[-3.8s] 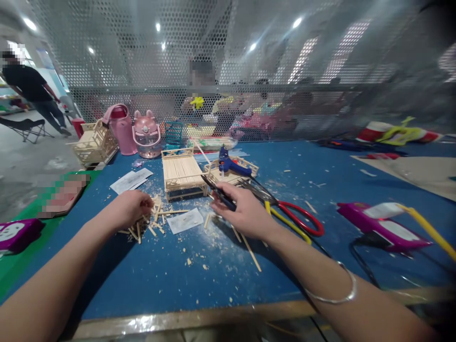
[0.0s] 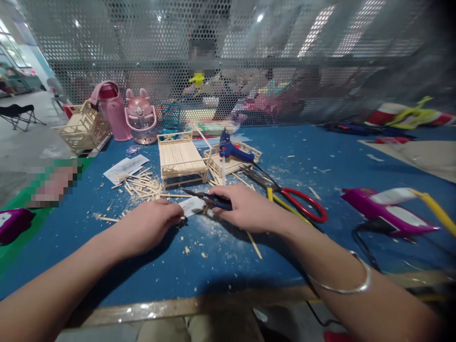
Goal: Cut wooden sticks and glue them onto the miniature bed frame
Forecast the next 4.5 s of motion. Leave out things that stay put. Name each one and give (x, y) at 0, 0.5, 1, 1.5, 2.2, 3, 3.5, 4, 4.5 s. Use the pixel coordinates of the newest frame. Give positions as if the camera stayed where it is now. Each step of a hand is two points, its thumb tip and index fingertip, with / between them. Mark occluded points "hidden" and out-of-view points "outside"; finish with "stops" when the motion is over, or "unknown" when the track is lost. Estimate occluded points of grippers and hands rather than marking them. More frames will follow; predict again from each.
blue-handled cutting pliers: (209, 199) (207, 200) (203, 196) (207, 196) (207, 197) (197, 212) (194, 201) (207, 204) (206, 206)
short wooden stick: (182, 219) (192, 224) (195, 217) (182, 195) (180, 191) (184, 206) (180, 196) (184, 203) hidden
left hand: (181, 217)/(184, 222) (185, 224)/(190, 227) (188, 227)/(194, 231) (187, 197)/(186, 206) (190, 199)/(186, 201) (194, 210)/(183, 248) (191, 199)/(183, 237) (186, 204)/(189, 213) (169, 194)/(160, 211)
right hand: (214, 209)/(209, 206) (208, 217)/(208, 217) (206, 219)/(197, 211) (217, 211)/(201, 191) (218, 212)/(202, 186) (209, 224)/(195, 208) (205, 213)/(198, 202) (211, 216)/(201, 215) (231, 216)/(212, 194)

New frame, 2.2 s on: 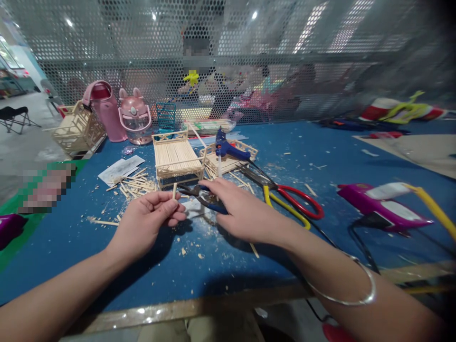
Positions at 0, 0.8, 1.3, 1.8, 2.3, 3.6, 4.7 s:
blue-handled cutting pliers: (202, 197) (192, 212) (190, 202) (202, 205) (202, 206) (199, 195) (199, 193)
short wooden stick: (175, 192) (179, 207) (174, 197) (179, 204) hidden hidden hidden
left hand: (184, 199)/(181, 202) (188, 211)/(179, 250) (185, 200)/(178, 238) (181, 205)/(184, 213) (164, 195)/(155, 213) (147, 191)/(149, 193) (158, 191)/(158, 202)
right hand: (213, 212)/(197, 186) (204, 225)/(191, 208) (201, 213)/(194, 202) (207, 217)/(197, 216) (228, 215)/(208, 194) (219, 210)/(199, 182) (211, 207)/(199, 183)

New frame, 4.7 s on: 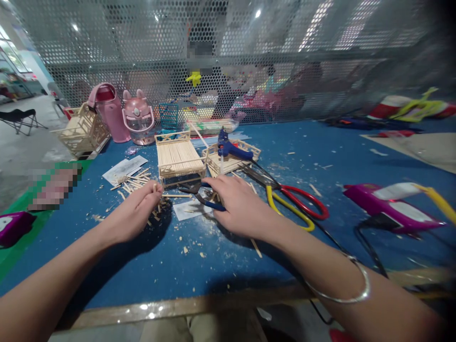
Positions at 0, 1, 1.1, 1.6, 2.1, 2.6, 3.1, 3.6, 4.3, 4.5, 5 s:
blue-handled cutting pliers: (202, 193) (205, 197) (209, 194) (208, 194) (200, 203) (197, 206) (193, 204) (214, 182) (205, 192) stops
short wooden stick: (171, 185) (184, 192) (160, 207) (171, 202) (184, 197) (182, 203) (178, 203) hidden hidden hidden hidden
left hand: (161, 191)/(160, 201) (166, 208)/(171, 213) (156, 204)/(161, 207) (168, 193)/(168, 201) (191, 198)/(192, 217) (193, 204)/(181, 244) (187, 202)/(175, 237) unknown
right hand: (213, 207)/(201, 183) (212, 209)/(198, 195) (217, 207)/(202, 193) (214, 205)/(204, 198) (211, 213)/(199, 202) (209, 219)/(196, 204) (208, 216)/(196, 201) (225, 199)/(207, 174) (218, 207)/(199, 182) stops

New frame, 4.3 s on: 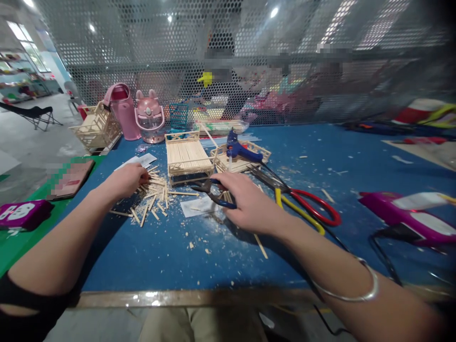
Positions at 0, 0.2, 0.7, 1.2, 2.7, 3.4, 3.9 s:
blue-handled cutting pliers: (213, 191) (213, 191) (213, 189) (216, 192) (212, 201) (212, 201) (224, 183)
short wooden stick: hidden hidden (151, 160) (194, 188) (192, 195) (179, 187) (206, 209)
left hand: (147, 179)/(146, 182) (140, 171)/(142, 174) (154, 172)/(152, 172) (196, 197)/(196, 203) (201, 205)/(180, 219) (182, 193)/(189, 195) (207, 212)/(212, 220)
right hand: (226, 206)/(207, 182) (226, 206)/(208, 182) (226, 205)/(209, 180) (224, 206)/(207, 183) (227, 213)/(212, 209) (237, 211)/(216, 190) (208, 200)/(211, 194)

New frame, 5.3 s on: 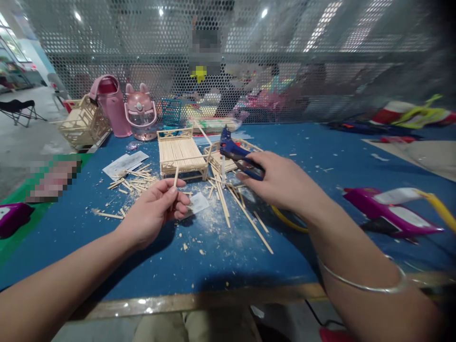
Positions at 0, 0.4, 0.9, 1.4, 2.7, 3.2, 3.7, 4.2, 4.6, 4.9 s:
blue-handled cutting pliers: (244, 164) (211, 191) (210, 195) (197, 192) (204, 196) (203, 201) (196, 206) (201, 203) (209, 203) (211, 195)
short wooden stick: (176, 178) (185, 183) (190, 188) (182, 191) (186, 189) (183, 193) (181, 201) (183, 195) hidden hidden
left hand: (178, 188)/(185, 185) (191, 193)/(193, 195) (194, 198)/(195, 208) (184, 193)/(192, 202) (190, 198)/(193, 214) (194, 202)/(192, 217) (193, 204)/(188, 226) (191, 208)/(183, 227) (169, 183)/(166, 199) (161, 184)/(151, 196)
right hand: (236, 175)/(238, 168) (216, 203)/(204, 181) (213, 207)/(201, 196) (212, 200)/(203, 186) (215, 208)/(199, 186) (209, 212)/(198, 200) (207, 217)/(197, 203) (213, 212)/(201, 201) (232, 209)/(209, 191) (231, 206)/(209, 182)

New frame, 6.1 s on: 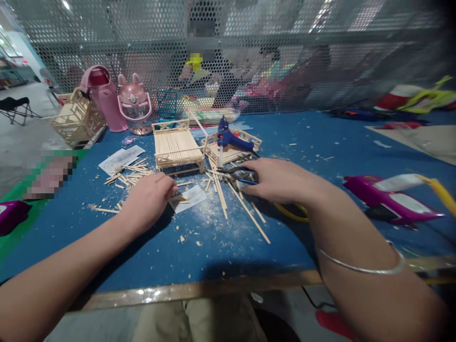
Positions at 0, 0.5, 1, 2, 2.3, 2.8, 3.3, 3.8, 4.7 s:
blue-handled cutting pliers: (239, 175) (240, 172) (251, 172) stops
left hand: (173, 185)/(171, 192) (175, 197)/(178, 198) (181, 198)/(185, 199) (173, 188)/(171, 196) (169, 190)/(172, 189) (166, 192)/(176, 194) (179, 201)/(182, 206) (177, 194)/(178, 203) (165, 180)/(163, 193)
right hand: (243, 186)/(238, 170) (227, 182)/(244, 168) (192, 206)/(188, 204) (201, 189)/(199, 192) (195, 193)/(193, 195) (202, 193)/(196, 193) (208, 187)/(206, 189) (190, 211)/(186, 204) (199, 186)/(194, 183)

